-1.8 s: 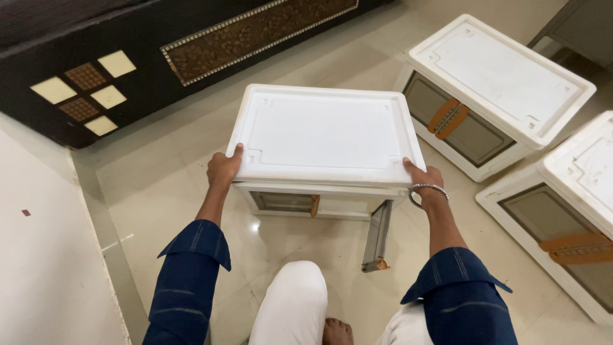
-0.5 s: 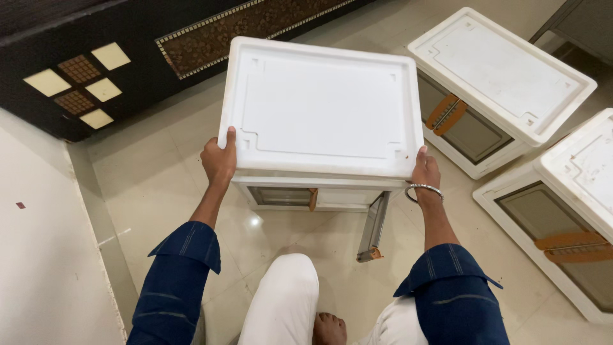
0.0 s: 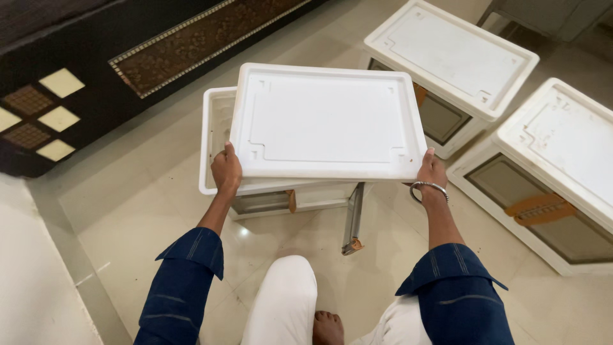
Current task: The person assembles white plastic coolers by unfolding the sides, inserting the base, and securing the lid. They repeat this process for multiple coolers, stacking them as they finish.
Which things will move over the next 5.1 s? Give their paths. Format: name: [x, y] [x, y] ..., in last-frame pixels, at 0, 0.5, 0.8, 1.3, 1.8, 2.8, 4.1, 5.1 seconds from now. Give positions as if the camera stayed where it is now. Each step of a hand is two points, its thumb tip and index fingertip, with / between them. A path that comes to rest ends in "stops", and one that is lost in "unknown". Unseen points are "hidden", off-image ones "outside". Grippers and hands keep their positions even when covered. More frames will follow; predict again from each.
white plastic lid: [327, 121] [416, 132] [485, 150] [567, 200] [532, 278] [475, 276] [435, 255] [435, 255]
left hand: [228, 143]/[238, 166] [305, 130]/[309, 150] [361, 128]/[361, 144] [431, 154]/[422, 178] [425, 222]/[416, 238] [405, 239]/[386, 232] [361, 167]/[363, 141] [220, 151]/[217, 135]
right hand: [431, 149]/[418, 161] [532, 189]/[501, 202] outside/[574, 245] outside outside outside [545, 221]/[525, 190] [381, 129]/[374, 113]

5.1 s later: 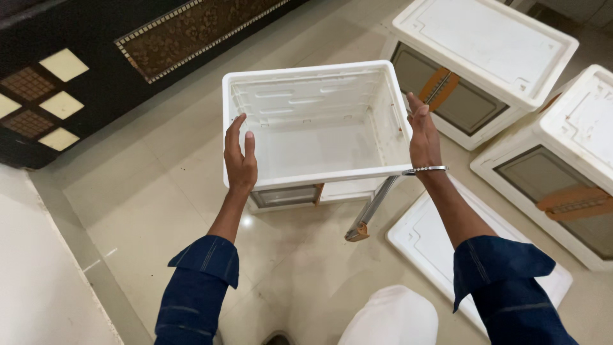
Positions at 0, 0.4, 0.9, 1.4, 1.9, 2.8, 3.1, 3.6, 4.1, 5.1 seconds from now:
left hand: [250, 133]/[245, 116] [246, 140]/[245, 128] [245, 139]/[246, 129] [250, 141]/[251, 132] [251, 143]/[253, 134] [236, 148]/[229, 136] [233, 150]/[221, 141] [225, 149]/[213, 144] [227, 151]/[214, 146] [229, 150]/[219, 150]
right hand: [425, 110]/[411, 94] [414, 125]/[410, 114] [393, 134]/[393, 129] [386, 135]/[386, 134] [386, 137]/[384, 136] [385, 141]/[383, 131] [382, 141]/[395, 120] [391, 137]/[401, 130] [395, 141]/[403, 137] [400, 139]/[404, 133]

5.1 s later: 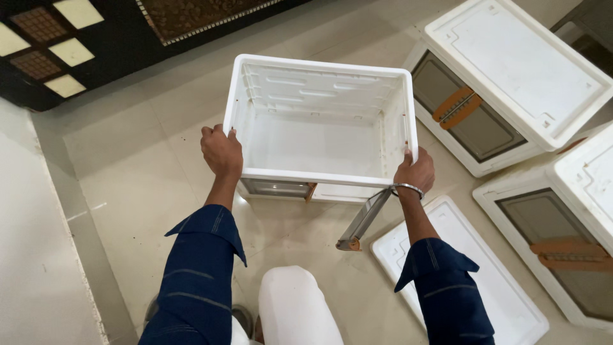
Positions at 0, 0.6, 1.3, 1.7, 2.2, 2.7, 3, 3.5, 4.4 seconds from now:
white rectangular rim frame: [321, 118] [320, 116] [322, 113] [324, 115] [322, 116] [321, 118] [317, 99] [324, 113] [409, 151]
left hand: [233, 131]/[223, 130] [231, 127]/[220, 128] [232, 125]/[220, 129] [229, 127]/[219, 130] [229, 127]/[218, 131] [222, 133]/[214, 130] [221, 112]/[209, 116] [227, 119]/[215, 120] [309, 123]/[299, 120]
right hand: [408, 153]/[413, 148] [408, 148]/[417, 148] [405, 141]/[422, 146] [408, 151]/[423, 150] [404, 150]/[427, 139] [404, 152]/[426, 142] [404, 153]/[427, 146] [406, 149]/[430, 149] [488, 209]/[491, 216]

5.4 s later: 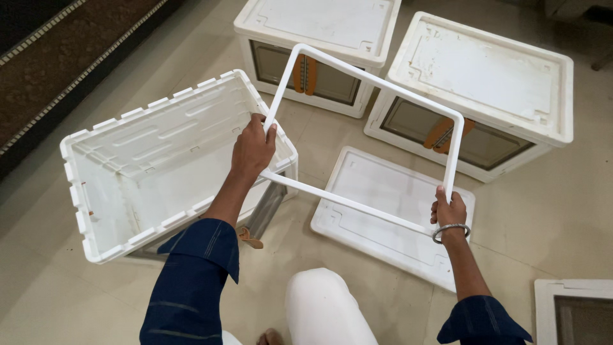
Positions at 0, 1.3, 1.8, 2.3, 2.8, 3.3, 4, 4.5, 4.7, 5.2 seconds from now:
white rectangular rim frame: [360, 138] [405, 204] [398, 209] [395, 209] [394, 209] [395, 209] [380, 205] stops
left hand: [274, 126]/[264, 122] [324, 190]/[322, 181] [323, 203]/[316, 189] [323, 208]/[313, 189] [325, 208]/[312, 188] [323, 202]/[311, 184] [324, 151]/[325, 137] [302, 136]/[305, 119] [284, 130]/[289, 114] [209, 130]/[214, 113]
right hand: [439, 187]/[437, 197] [476, 250]/[474, 256] [467, 249]/[468, 255] [461, 252]/[469, 250] [457, 255]/[466, 253] [458, 250]/[476, 251] [474, 194]/[455, 177] [457, 168]/[436, 146] [438, 155]/[420, 133] [372, 119]/[358, 102]

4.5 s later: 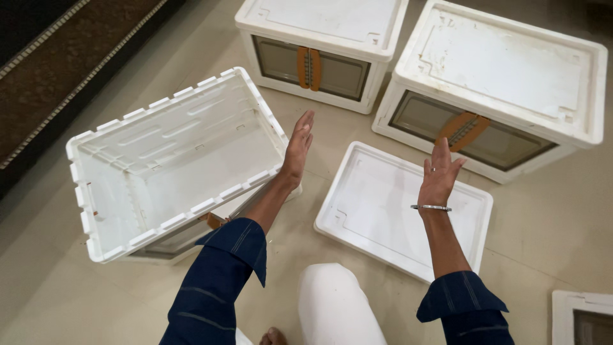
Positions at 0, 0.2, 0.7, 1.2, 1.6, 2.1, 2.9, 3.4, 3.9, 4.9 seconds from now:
white plastic box with tinted doors: [184, 172] [184, 172] [184, 172] [184, 172] [184, 172] [184, 172] [189, 158] [192, 160] [194, 160] [189, 157]
left hand: [305, 128]/[310, 111] [287, 121]/[293, 106] [213, 121]/[218, 104] [138, 142]/[144, 127] [100, 165]/[104, 150] [96, 198]/[86, 187] [94, 230]/[86, 226] [103, 229]/[94, 226] [102, 231]/[93, 227] [179, 231]/[165, 198]
right hand: [465, 162]/[445, 139] [445, 147]/[428, 126] [376, 109]/[363, 93] [308, 97]/[296, 85] [263, 102]/[255, 94] [219, 131]/[225, 122] [213, 176]/[231, 169] [152, 253]/[147, 204] [164, 240]/[138, 218] [200, 224]/[173, 192]

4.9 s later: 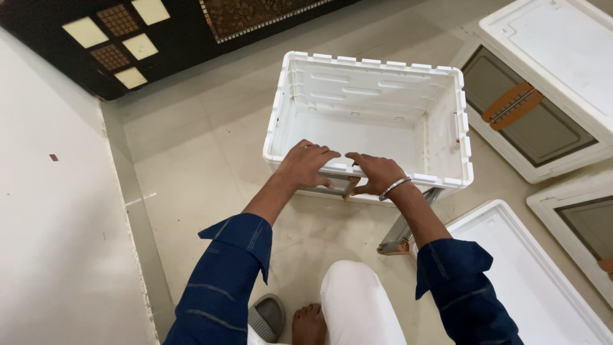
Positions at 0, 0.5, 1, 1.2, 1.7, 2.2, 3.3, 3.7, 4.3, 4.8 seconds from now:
left hand: [330, 189]/[337, 156] [336, 183]/[333, 166] [332, 177]/[335, 161] [334, 181]/[332, 164] [351, 192]/[349, 174] [354, 192]/[352, 173] [362, 170]/[351, 155] [272, 132]/[261, 127] [274, 151]/[263, 139] [268, 150]/[262, 138]
right hand: [349, 196]/[345, 155] [350, 189]/[346, 156] [344, 182]/[352, 158] [345, 181]/[353, 155] [378, 195]/[387, 164] [379, 191]/[392, 172] [379, 186]/[393, 173] [336, 177]/[344, 156] [301, 175]/[312, 162] [297, 176]/[311, 162]

